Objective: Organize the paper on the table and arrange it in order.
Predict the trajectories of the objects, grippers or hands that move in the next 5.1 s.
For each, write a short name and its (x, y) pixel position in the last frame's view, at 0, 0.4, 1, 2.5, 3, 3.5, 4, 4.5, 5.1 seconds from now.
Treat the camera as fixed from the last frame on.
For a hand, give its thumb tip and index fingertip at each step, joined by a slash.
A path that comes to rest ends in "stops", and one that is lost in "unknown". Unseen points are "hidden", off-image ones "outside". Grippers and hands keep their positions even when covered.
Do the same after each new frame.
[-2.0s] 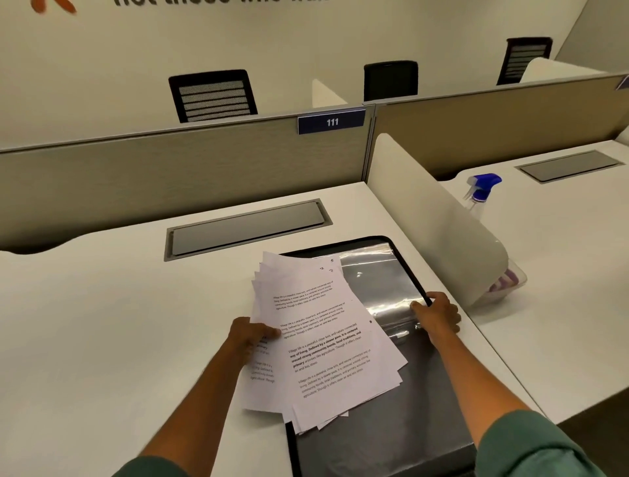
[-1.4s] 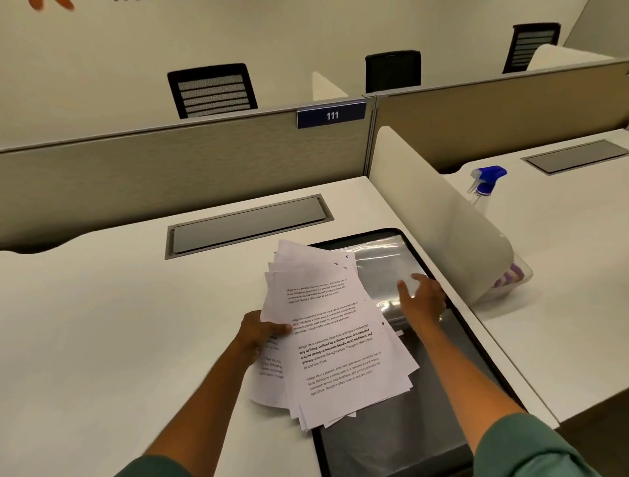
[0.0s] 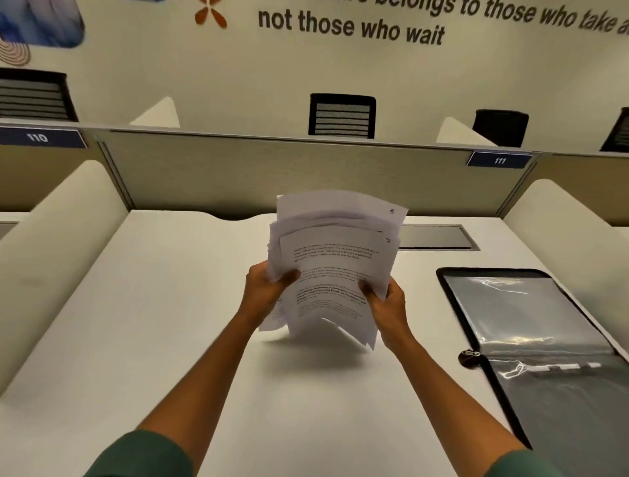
stack of printed papers: (329, 270) (339, 283) (344, 277) (348, 285) (337, 287) (324, 308) (313, 314) (275, 319) (136, 359)
left hand: (299, 270)/(295, 263) (318, 281)/(310, 276) (331, 273)/(314, 257) (329, 309)/(319, 298) (317, 306)/(314, 300) (293, 319)/(298, 314) (276, 334)/(284, 328) (232, 343)/(244, 337) (111, 375)/(128, 365)
right hand: (360, 281)/(364, 272) (362, 284)/(378, 270) (367, 275)/(387, 261) (381, 320)/(385, 306) (379, 304)/(380, 295) (367, 317)/(372, 322) (363, 321)/(362, 329) (332, 325)/(331, 339) (264, 335)/(256, 339)

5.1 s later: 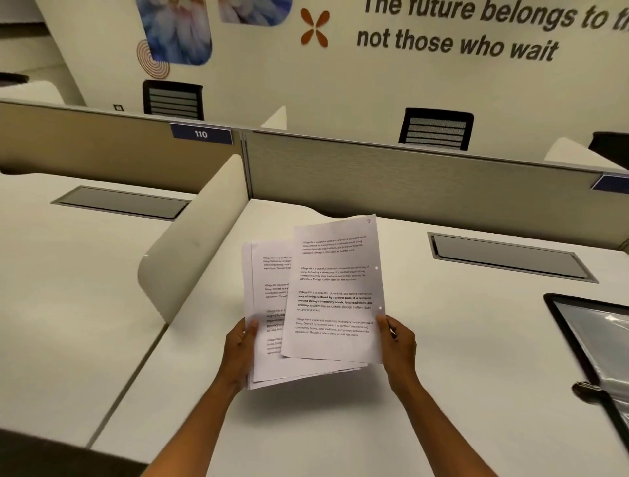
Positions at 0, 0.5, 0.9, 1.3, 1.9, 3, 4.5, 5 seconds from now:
stack of printed papers: (275, 315) (218, 311) (226, 298) (291, 306) (311, 305) (365, 311) (249, 278) (258, 284)
printed paper sheet: (334, 290) (329, 303) (301, 341) (266, 343) (219, 345) stops
printed paper sheet: hidden hidden hidden hidden hidden hidden (342, 350) (332, 368)
left hand: (259, 322)/(268, 318) (168, 327)/(182, 321) (174, 316)/(187, 309) (242, 309)/(252, 310) (261, 307)/(272, 305) (322, 314)/(330, 313) (213, 285)/(223, 282) (223, 288)/(233, 286)
right hand: (380, 316)/(372, 319) (357, 331)/(347, 344) (315, 353)/(306, 366) unknown

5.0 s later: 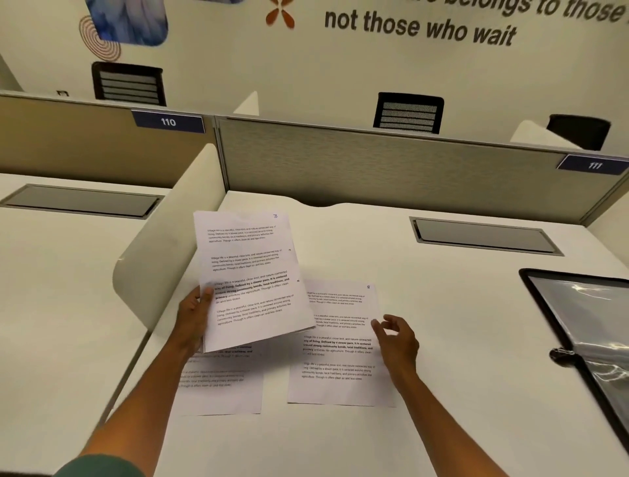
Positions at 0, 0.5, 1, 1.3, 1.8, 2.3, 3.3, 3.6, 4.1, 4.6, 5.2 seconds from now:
stack of printed papers: (251, 280) (346, 296) (406, 303) (419, 304) (376, 288) (352, 265) (356, 239) (374, 241) (397, 250) (376, 258) (417, 262)
printed paper sheet: hidden hidden hidden hidden (407, 288) (414, 260) (406, 257) (415, 242) stops
printed paper sheet: hidden hidden hidden hidden hidden hidden hidden hidden hidden (417, 257) (476, 259)
left hand: (214, 287)/(224, 285) (308, 297)/(317, 298) (377, 299)/(374, 297) (388, 294)/(388, 297) (356, 288)/(363, 287) (321, 268)/(328, 268) (330, 238)/(335, 239) (345, 239)/(351, 241) (365, 250)/(373, 250) (370, 256)/(375, 257) (396, 259)/(402, 260)
right hand: (374, 322)/(383, 318) (391, 313)/(396, 310) (452, 322)/(455, 322) (473, 323)/(472, 323) (475, 299)/(472, 300) (470, 262)/(467, 263) (447, 250)/(452, 244) (417, 235)/(417, 236) (432, 259)/(437, 259) (461, 266)/(460, 268) (522, 269)/(522, 270)

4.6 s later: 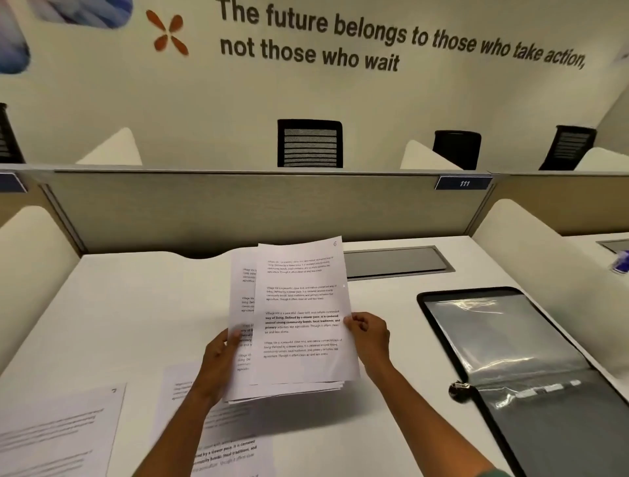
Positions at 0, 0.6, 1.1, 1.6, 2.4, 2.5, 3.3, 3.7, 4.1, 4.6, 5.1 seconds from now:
stack of printed papers: (251, 329) (301, 323) (338, 306) (340, 290) (352, 273) (352, 273) (392, 269) (381, 300) (333, 373) (294, 460) (244, 469)
printed paper sheet: (305, 313) (367, 301) (424, 279) (447, 268) (462, 269) (464, 268) (472, 263) stops
left hand: (241, 331)/(252, 327) (275, 326)/(285, 323) (317, 308)/(314, 311) (320, 292)/(320, 293) (336, 271)/(337, 273) (336, 271)/(335, 274) (368, 269)/(369, 271) (349, 306)/(352, 305) (283, 396)/(295, 385) outside outside/(232, 475)
right hand: (347, 319)/(346, 322) (410, 308)/(410, 308) (464, 281)/(462, 282) (486, 267)/(484, 270) (500, 265)/(502, 263) (500, 262)/(505, 261) (467, 255)/(465, 249) (423, 293)/(425, 287) (385, 369)/(391, 365) (363, 437)/(359, 441) (399, 423)/(398, 445)

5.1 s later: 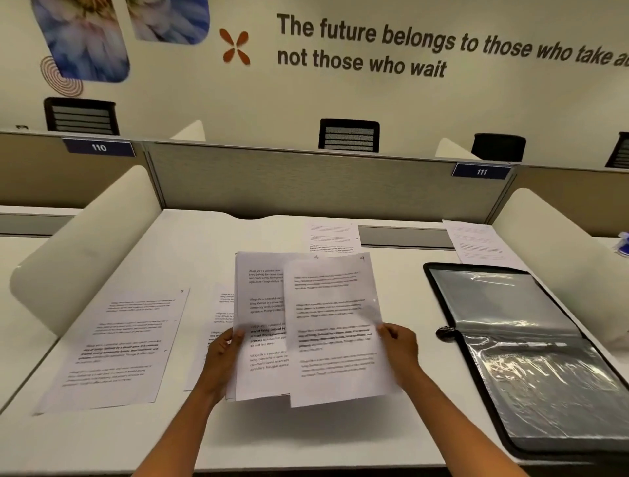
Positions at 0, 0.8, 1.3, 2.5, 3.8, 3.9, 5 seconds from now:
stack of printed papers: (263, 327) (278, 297) (320, 295) (334, 265) (331, 258) (330, 258) (324, 259)
printed paper sheet: (336, 329) (354, 354) (327, 359) stops
printed paper sheet: hidden hidden hidden (393, 265) (389, 258) (387, 258) (387, 252)
left hand: (245, 330)/(255, 330) (239, 303)/(249, 302) (283, 299)/(291, 297) (308, 265)/(313, 266) (306, 257)/(313, 258) (304, 256)/(310, 258) (300, 258)/(306, 259)
right hand: (379, 328)/(376, 341) (388, 341)/(395, 337) (357, 305)/(357, 304) (429, 270)/(424, 276) (429, 265)/(429, 258) (427, 265)/(427, 259) (424, 260)/(422, 253)

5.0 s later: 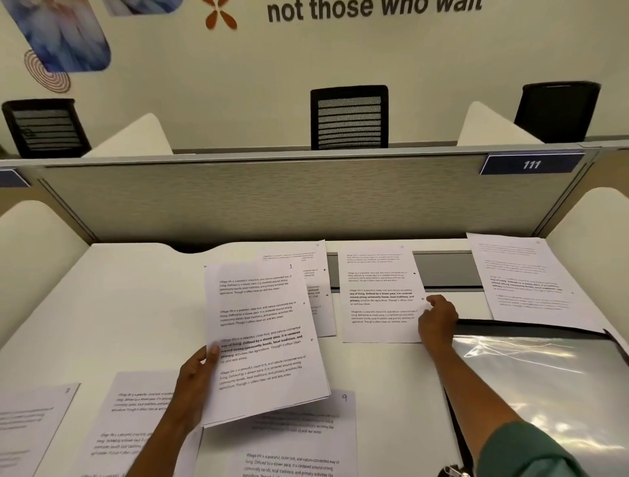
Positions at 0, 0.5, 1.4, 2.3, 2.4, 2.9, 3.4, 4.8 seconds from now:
stack of printed papers: (263, 338) (266, 340) (239, 344) (303, 343) (301, 346) (158, 373) (11, 389) outside
printed paper sheet: hidden hidden hidden hidden (313, 337) (257, 317) (121, 323) (69, 318)
left hand: (219, 347)/(235, 342) (221, 348)/(236, 343) (191, 354)/(208, 348) (250, 352)/(265, 346) (248, 354)/(265, 348) (138, 379)/(160, 368) outside/(17, 384) outside
right hand: (432, 317)/(430, 303) (340, 323)/(346, 306) (285, 375)/(290, 317) (357, 330)/(360, 339) (364, 330)/(364, 343) (306, 309)/(304, 321) (164, 313)/(167, 325) (112, 315)/(105, 328)

